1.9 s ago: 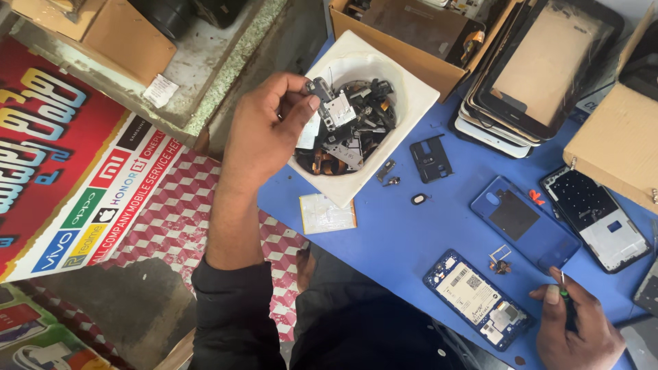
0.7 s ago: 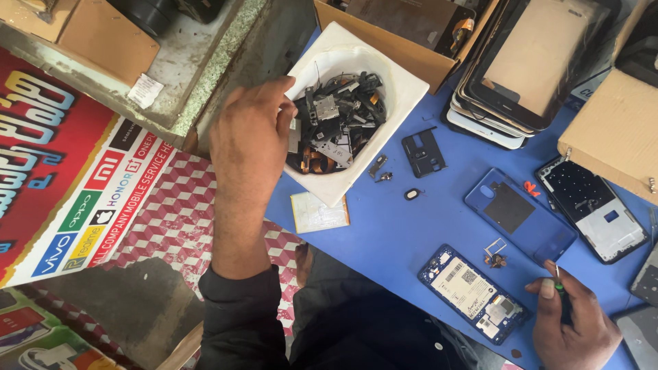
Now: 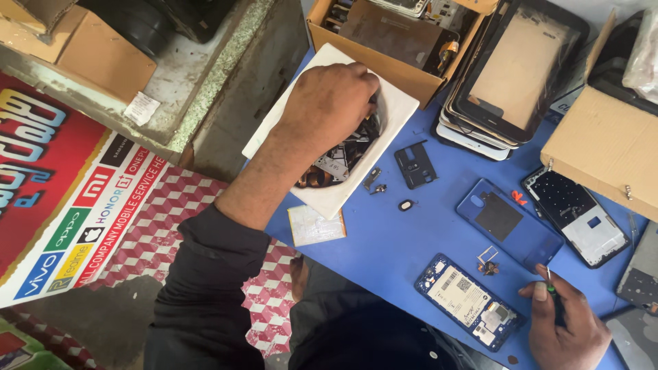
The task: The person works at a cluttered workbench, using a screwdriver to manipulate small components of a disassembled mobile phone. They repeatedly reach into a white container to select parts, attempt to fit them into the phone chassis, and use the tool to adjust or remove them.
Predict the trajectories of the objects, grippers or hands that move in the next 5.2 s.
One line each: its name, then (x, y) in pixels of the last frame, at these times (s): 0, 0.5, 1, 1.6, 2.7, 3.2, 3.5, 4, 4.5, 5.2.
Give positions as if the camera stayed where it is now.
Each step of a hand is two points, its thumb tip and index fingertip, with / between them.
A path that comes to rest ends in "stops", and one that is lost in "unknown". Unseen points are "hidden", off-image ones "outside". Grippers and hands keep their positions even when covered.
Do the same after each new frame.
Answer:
flat grey phone part: hidden (327, 97) (331, 124) (310, 131) hidden hidden hidden hidden hidden hidden
small black speaker module: hidden hidden hidden hidden hidden hidden hidden hidden (339, 98) (329, 86)
left hand: (370, 111)/(362, 94) (328, 87)/(326, 77) (307, 120)/(300, 111) (283, 130)/(280, 121) (349, 104)/(358, 95) (348, 98)/(356, 95) (349, 99)/(351, 99) (357, 142)/(360, 122) (354, 104)/(358, 90) (337, 85)/(344, 62)

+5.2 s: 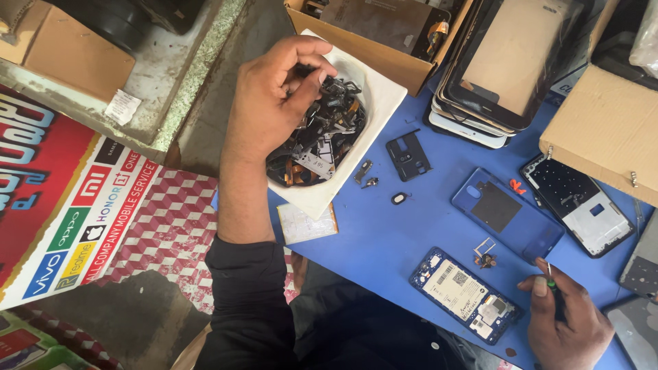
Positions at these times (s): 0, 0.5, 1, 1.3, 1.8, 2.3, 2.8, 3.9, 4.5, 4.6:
small black speaker module: (311, 75) (308, 68) (314, 77) (315, 81) (310, 82) (315, 84) (319, 82) (321, 86) (325, 83) (322, 79)
left hand: (320, 73)/(325, 48) (311, 59)/(323, 49) (313, 70)/(331, 58) (325, 83)/(333, 70) (324, 82)/(331, 68) (326, 85)/(335, 73) (330, 92)/(336, 69) (311, 77)/(333, 77) (315, 71)/(327, 67) (310, 67)/(324, 65)

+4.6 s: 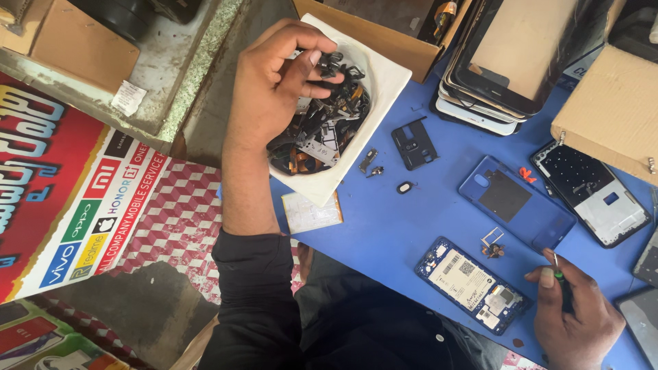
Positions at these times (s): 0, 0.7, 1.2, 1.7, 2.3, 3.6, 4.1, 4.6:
green and black screwdriver: (562, 285) (563, 286) (563, 285) (563, 286) (562, 287) (552, 285) stops
small black speaker module: (327, 64) (325, 56) (326, 50) (322, 52) (326, 62) (311, 71) (301, 71) (300, 74)
left hand: (314, 52)/(329, 49) (318, 59)/(328, 42) (327, 73)/(333, 36) (329, 76)/(333, 35) (333, 76)/(341, 45) (299, 86)/(322, 54) (297, 78)/(298, 52) (295, 79)/(294, 55)
right hand: (546, 266)/(554, 261) (546, 271)/(554, 264) (546, 270)/(554, 263) (549, 272)/(554, 261) (546, 271)/(553, 261) (534, 268)/(544, 259) stops

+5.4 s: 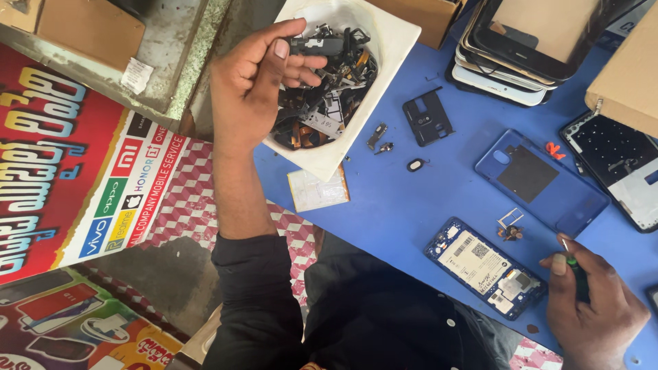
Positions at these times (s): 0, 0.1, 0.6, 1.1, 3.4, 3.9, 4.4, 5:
green and black screwdriver: (577, 273) (577, 274) (579, 275) (579, 274) (540, 243) (546, 239) (550, 255) (572, 248)
small black speaker module: (314, 46) (314, 47) (310, 49) (313, 52) hidden hidden hidden (294, 52)
left hand: (283, 41)/(302, 23) (283, 43)/(300, 23) (283, 53)/(290, 27) (284, 59)/(294, 46) unknown
right hand: (557, 257)/(568, 247) (559, 258)/(567, 248) (562, 264)/(572, 257) (562, 263)/(571, 255) (527, 252)/(542, 234) (533, 250)/(543, 231) (534, 253)/(551, 237) (556, 235)/(570, 227)

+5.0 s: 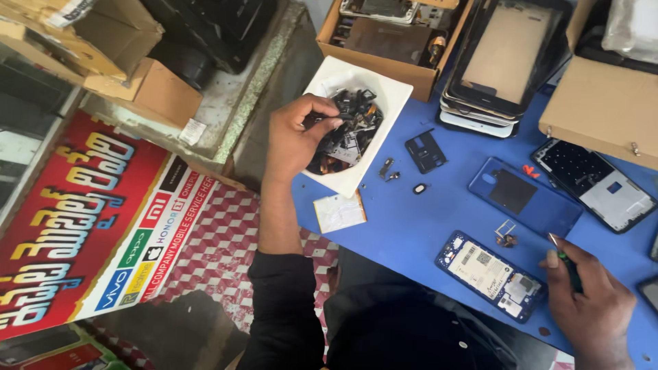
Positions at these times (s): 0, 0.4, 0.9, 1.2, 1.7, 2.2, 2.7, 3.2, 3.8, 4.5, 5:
green and black screwdriver: (566, 264) (571, 269) (575, 272) (576, 276) (571, 281) (572, 282) (572, 283) (579, 284) (501, 311) (539, 324) (531, 311)
small black speaker module: (325, 116) (332, 117) (332, 106) (374, 183) (455, 243) (425, 248) (426, 248) (432, 243) (439, 237) (442, 242) (453, 258)
left hand: (337, 125)/(329, 114) (336, 120)/(331, 117) (326, 116)/(326, 110) (382, 190)/(370, 181) (448, 256)/(454, 232) (429, 256)/(436, 227) (424, 252)/(436, 226) (421, 256)/(441, 217) (433, 255)/(443, 206) (435, 271)/(444, 211) (450, 290)/(459, 231)
right hand: (550, 254)/(560, 246) (553, 258)/(564, 249) (557, 261)/(566, 253) (557, 261)/(563, 252) (555, 266)/(561, 258) (559, 266)/(563, 258) (558, 266)/(564, 258) (566, 267)/(579, 258) (473, 318)/(481, 304) outside/(552, 313) (569, 349)/(508, 292)

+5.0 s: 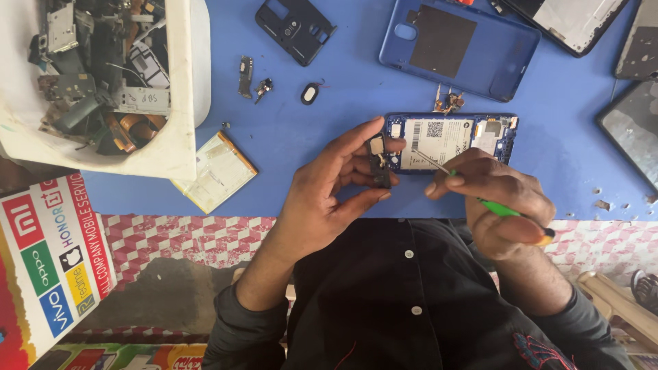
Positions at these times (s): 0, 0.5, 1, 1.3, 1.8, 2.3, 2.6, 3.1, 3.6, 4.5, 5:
green and black screwdriver: (488, 202) (449, 211) (446, 215) (430, 230) (416, 230) (415, 228) (428, 221) (477, 227) (481, 224) (452, 234) (448, 227)
small black speaker module: (379, 159) (382, 160) (383, 163) (378, 164) (377, 156) (377, 155) (377, 156) (381, 165) (382, 174) stops
left hand: (387, 197)/(377, 121) (387, 198)/(378, 122) (381, 186)/(381, 129) (373, 170)/(377, 136) (373, 162)/(379, 138) (373, 163)/(377, 138) (374, 166)/(378, 137) (377, 176)/(387, 134) (377, 182)/(387, 148) (372, 191)/(366, 139) (375, 192)/(367, 133)
right hand: (541, 242)/(456, 183) (422, 190)/(425, 177) (418, 190)/(422, 179) (406, 207)/(408, 194) (397, 191)/(395, 184) (396, 188)/(394, 181) (408, 200)/(409, 189) (444, 206)/(457, 198) (446, 205)/(463, 194) (426, 232)/(435, 214) (421, 221)/(430, 203)

